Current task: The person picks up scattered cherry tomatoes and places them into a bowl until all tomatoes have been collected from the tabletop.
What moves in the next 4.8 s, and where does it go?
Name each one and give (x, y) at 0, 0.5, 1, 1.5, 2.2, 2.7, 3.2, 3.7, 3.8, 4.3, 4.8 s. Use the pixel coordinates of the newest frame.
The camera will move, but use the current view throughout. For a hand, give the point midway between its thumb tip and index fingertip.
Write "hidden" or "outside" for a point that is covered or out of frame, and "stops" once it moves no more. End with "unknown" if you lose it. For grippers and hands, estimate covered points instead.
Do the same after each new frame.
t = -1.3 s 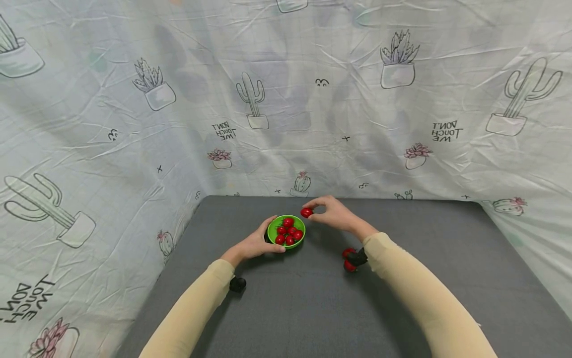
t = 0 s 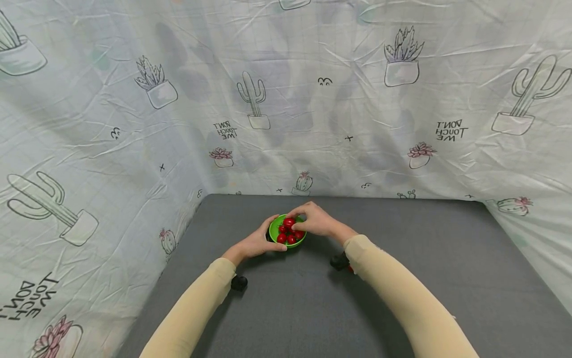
right hand: (286, 223) (286, 225) (291, 217) (306, 211) (328, 219) (340, 230) (348, 241) (351, 250) stops

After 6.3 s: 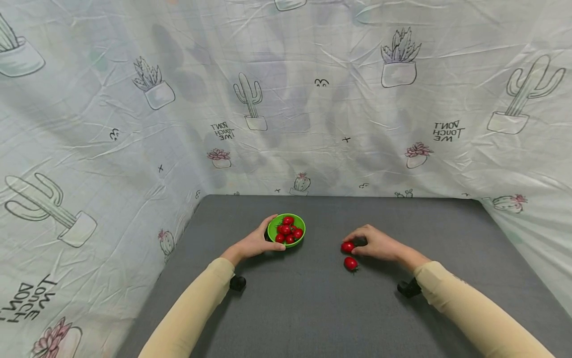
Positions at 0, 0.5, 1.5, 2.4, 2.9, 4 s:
red cherry tomato: (348, 247) (337, 232) (309, 217) (295, 216) (296, 222) (296, 222)
right hand: (346, 249) (335, 235) (306, 220) (291, 218) (298, 215) (331, 222)

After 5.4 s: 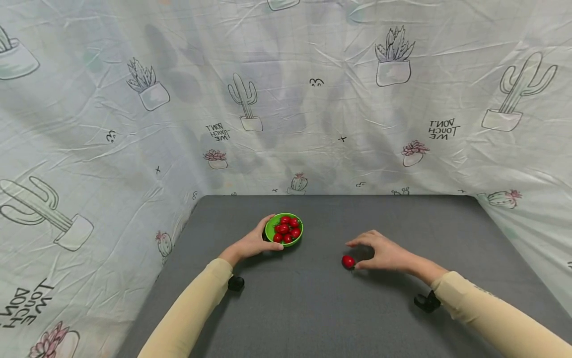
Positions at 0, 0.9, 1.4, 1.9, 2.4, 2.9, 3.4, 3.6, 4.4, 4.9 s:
red cherry tomato: (349, 262) (349, 262) (348, 262) (346, 258) (338, 242) (325, 224) (308, 216) (303, 216) (288, 224) (286, 230)
right hand: (350, 258) (346, 265) (345, 264) (343, 262) (335, 245) (322, 226) (304, 218) (298, 219) (284, 227) (281, 232)

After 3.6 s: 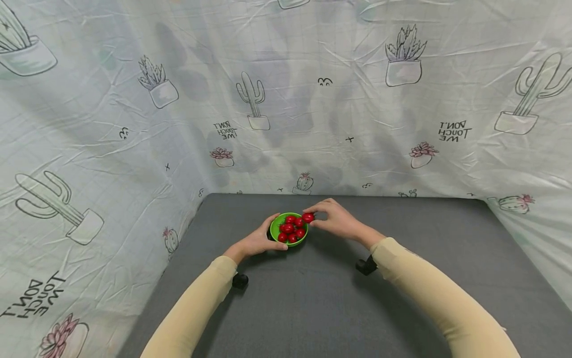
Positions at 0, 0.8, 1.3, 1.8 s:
red cherry tomato: (308, 217) (294, 225) (291, 230) (292, 231)
right hand: (304, 219) (289, 227) (286, 232) (286, 232)

